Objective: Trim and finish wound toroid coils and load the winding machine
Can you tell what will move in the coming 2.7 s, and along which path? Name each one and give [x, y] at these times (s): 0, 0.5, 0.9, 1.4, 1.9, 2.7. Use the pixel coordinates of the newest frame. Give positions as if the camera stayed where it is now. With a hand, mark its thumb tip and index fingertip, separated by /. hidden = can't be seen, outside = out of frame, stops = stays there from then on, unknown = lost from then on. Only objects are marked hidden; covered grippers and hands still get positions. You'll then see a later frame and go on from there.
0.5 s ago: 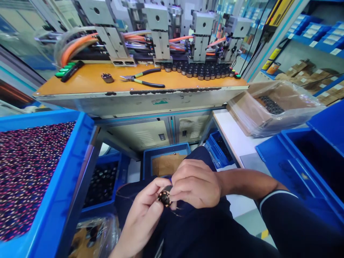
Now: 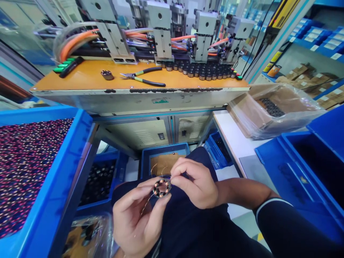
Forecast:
copper-wound toroid coil: [162, 188] [166, 189] [168, 189] [169, 181] [166, 176] [164, 173]
left hand: [168, 197]/[147, 191] [163, 198]/[145, 187] [168, 193]/[174, 181] [140, 191]/[167, 175] [157, 190]/[147, 182] [164, 182]/[161, 172]
right hand: [171, 178]/[173, 186] [171, 178]/[172, 182] [174, 194]/[175, 190] [174, 180]/[175, 182] [172, 165]/[175, 171] [173, 172]/[174, 176]

